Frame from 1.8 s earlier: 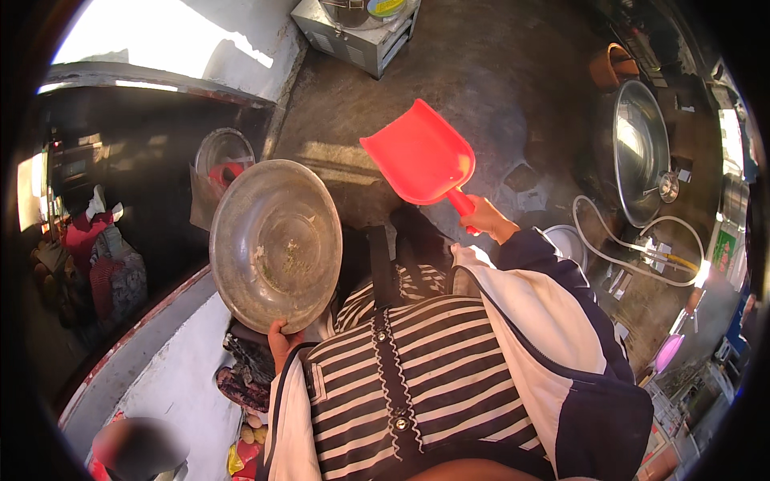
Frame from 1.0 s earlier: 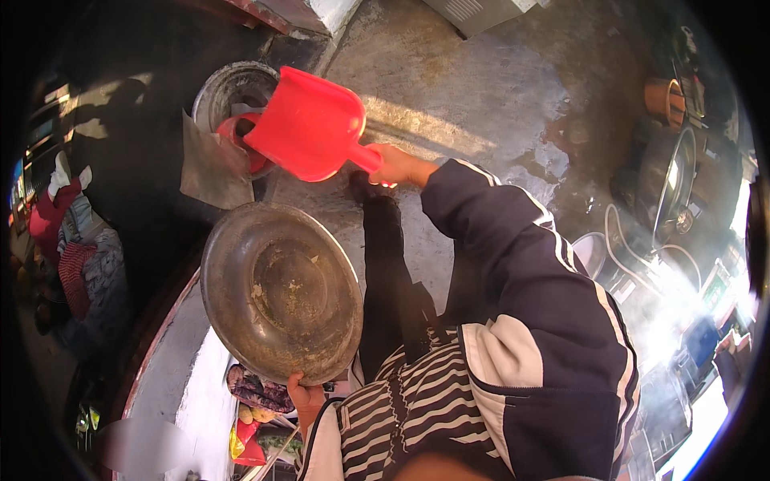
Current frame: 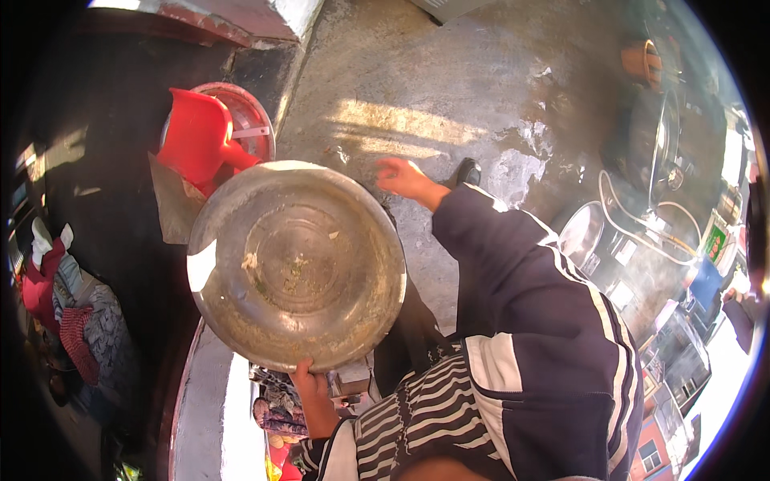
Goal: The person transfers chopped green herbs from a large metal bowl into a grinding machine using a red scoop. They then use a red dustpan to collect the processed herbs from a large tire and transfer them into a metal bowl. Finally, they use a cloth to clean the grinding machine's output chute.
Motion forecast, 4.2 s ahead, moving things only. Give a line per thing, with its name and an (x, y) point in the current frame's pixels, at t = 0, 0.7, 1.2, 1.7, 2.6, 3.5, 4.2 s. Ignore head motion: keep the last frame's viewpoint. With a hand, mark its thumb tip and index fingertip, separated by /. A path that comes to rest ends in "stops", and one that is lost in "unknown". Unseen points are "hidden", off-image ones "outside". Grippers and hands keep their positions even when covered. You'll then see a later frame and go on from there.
worn shallow metal basin: (296, 265) (353, 97) (458, 106) (595, 274) hidden hidden hidden
red and white detergent bag: (603, 387) (603, 387) (603, 387) hidden hidden (616, 388) (622, 379)
left hand: (309, 359)/(294, 345) (347, 135)/(341, 142) (461, 130)/(448, 116) (635, 242)/(630, 223) (623, 339)/(623, 333) (611, 393)/(620, 391) (621, 383)/(621, 383)
right hand: (378, 185)/(375, 164) (540, 232)/(538, 226) (543, 309)/(539, 301) (503, 397)/(502, 389) (554, 408)/(555, 404) (575, 405)/(576, 403) (571, 404)/(572, 402)

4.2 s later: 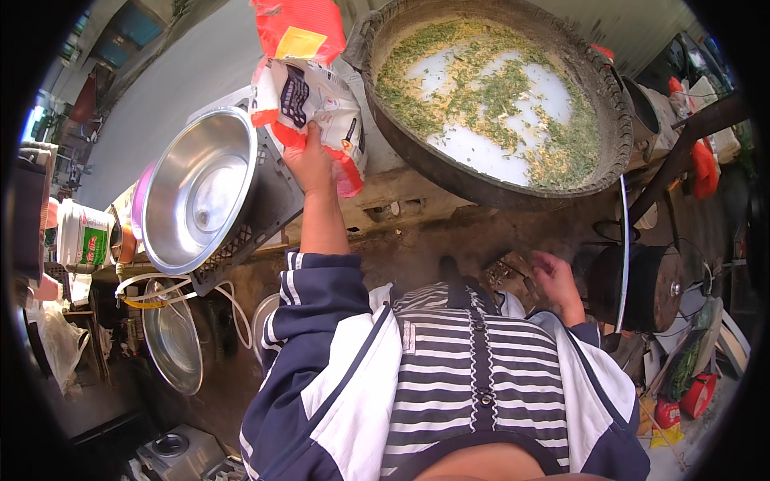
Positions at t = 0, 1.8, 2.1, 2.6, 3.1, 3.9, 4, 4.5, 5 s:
red and white detergent bag: (307, 106) (270, 112) stops
large rubber tire tub: (487, 102) (487, 102) (509, 108) (511, 110) (493, 106) (481, 106) (483, 105) (505, 91) (411, 127)
pile of chopped green herbs: (493, 99) (493, 99) (513, 106) (515, 107) (498, 99) (479, 96) (487, 100) (522, 116) (440, 157)
left hand: (314, 122)/(312, 116) (405, 98)/(377, 72) (369, 35)/(337, 38) (374, 32)/(365, 35) (365, 31)/(347, 27) (367, 31)/(352, 30) (366, 33)/(352, 32) (369, 24)/(357, 19) (264, 150)/(253, 149)
right hand: (537, 271)/(534, 254) (644, 106)/(645, 99) (625, 80)/(621, 85) (617, 78)/(615, 79) (612, 74)/(619, 66) (617, 78)/(623, 69) (617, 78)/(624, 69) (613, 62)/(621, 56) (478, 25)/(478, 13)

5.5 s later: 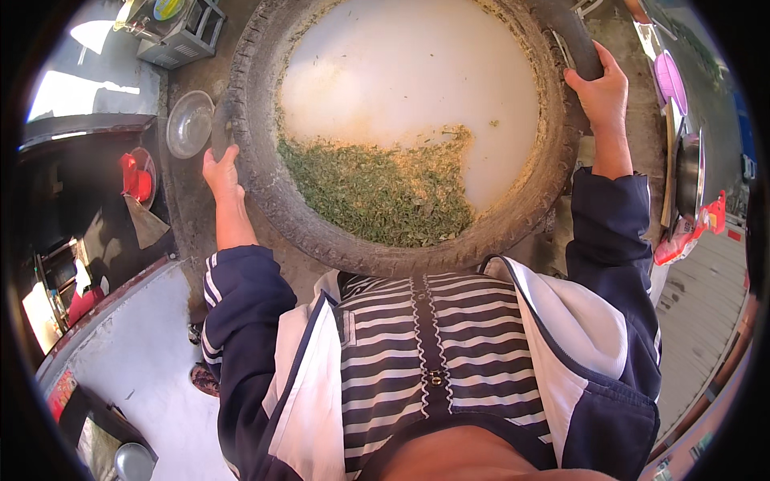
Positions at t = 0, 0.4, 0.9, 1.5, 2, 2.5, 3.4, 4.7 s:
large rubber tire tub: (407, 118) (373, 126) outside outside outside (277, 14) (269, 22) (263, 13)
pile of chopped green herbs: (379, 192) (354, 205) (278, 52) (250, 37) (230, 26) (259, 43) (275, 46) (274, 29)
left hand: (235, 144)/(222, 140) (216, 156)/(206, 153) (195, 50)/(190, 54) (181, 37)/(177, 40) (188, 24)/(187, 26) (206, 50)/(203, 51) (205, 74)/(206, 78) (209, 50)/(209, 52)
right hand: (567, 68)/(584, 42) (549, 62)/(571, 34) outside outside outside outside (347, 7)/(349, 5) (283, 9)/(275, 8)

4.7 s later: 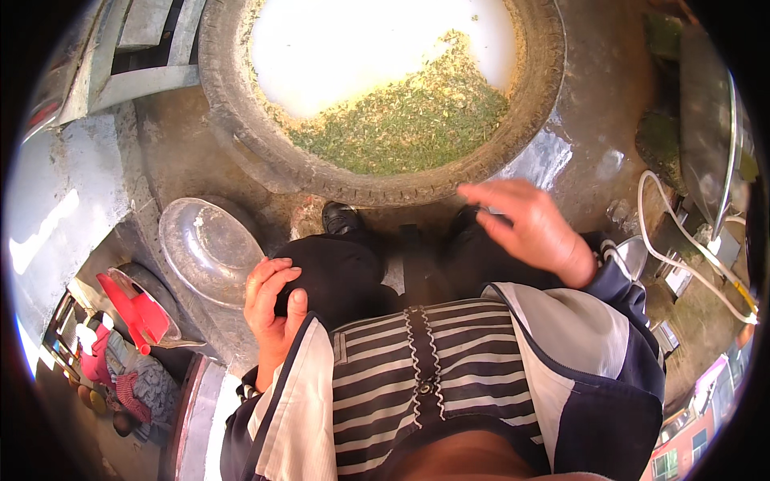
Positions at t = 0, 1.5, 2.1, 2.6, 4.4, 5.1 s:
red plastic scoop: (125, 311) (126, 333) (114, 336) (143, 453) (514, 25) (543, 278)
pile of chopped green herbs: (403, 126) (403, 126) (403, 126) (403, 126) (403, 126) (517, 281)
left hand: (305, 288)/(295, 272) (162, 316)/(174, 315) (169, 315)/(171, 310) (303, 434)/(289, 411) (313, 199)/(292, 184) (499, 243)/(495, 236)
right hand: (485, 213)/(468, 190) (514, 413)/(512, 395) (461, 438)/(457, 420) (333, 464)/(332, 407) outside (567, 303)/(568, 298)

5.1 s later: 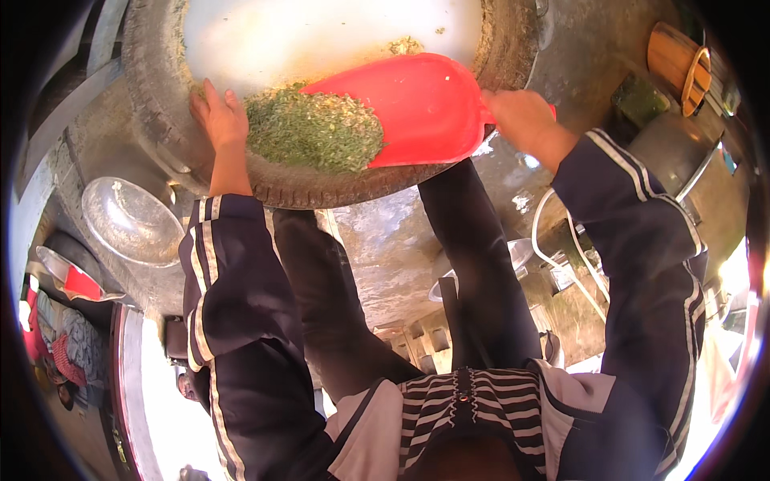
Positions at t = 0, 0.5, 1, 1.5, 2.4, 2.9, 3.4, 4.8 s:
red plastic scoop: (399, 111) (508, 233) (503, 230) (502, 228) (584, 243) (580, 242) (586, 243) (584, 293)
pile of chopped green herbs: (313, 129) (449, 177) (475, 190) (475, 184) (576, 209) (570, 207) (579, 208) (578, 223)
left hand: (230, 90)/(208, 78) (443, 168)/(426, 154) (440, 140)/(424, 115) (478, 198)/(466, 175) (411, 161)/(385, 149) (461, 189)/(454, 181) (521, 165)/(526, 157) (490, 309)/(494, 294)
right hand: (500, 113)/(491, 101) (528, 233)/(531, 224) (524, 230)/(527, 219) (523, 228)/(525, 217) (608, 265)/(612, 254) (605, 264)/(610, 254) (602, 268)/(608, 259) (573, 295)/(581, 287)

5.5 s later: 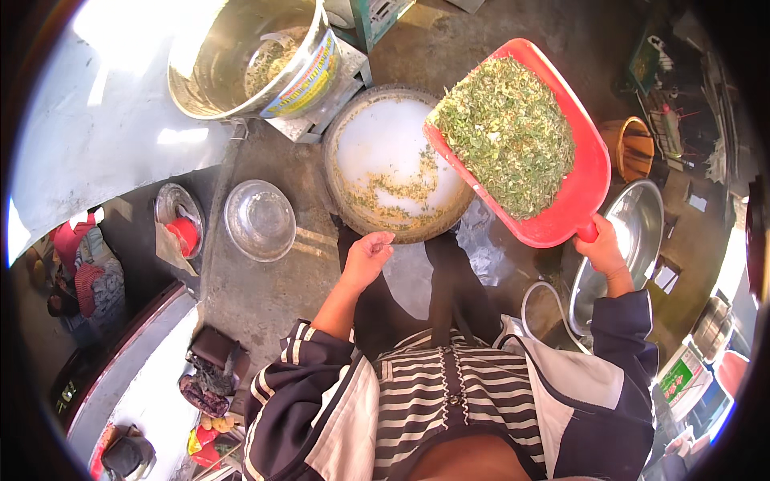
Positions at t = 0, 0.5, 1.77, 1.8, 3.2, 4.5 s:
red plastic scoop: (523, 144) (386, 13) (445, 211) (444, 213) (446, 200) (446, 200)
worn shallow metal basin: (260, 220) (260, 220) (260, 220) (260, 220) (260, 220) (228, 268)
pile of chopped green herbs: (505, 135) (373, 21) (261, 54) (261, 54) hidden hidden
left hand: (390, 248)/(392, 237) (311, 228)/(313, 215) (346, 288)/(348, 278) (350, 296)/(352, 286) (355, 391)/(347, 381) (238, 323)/(231, 320)
right hand: (576, 239)/(577, 217) (478, 40)/(466, 12) (463, 255)/(462, 238) (459, 253)/(458, 237) (408, 319)/(400, 305) (340, 304)/(336, 303)

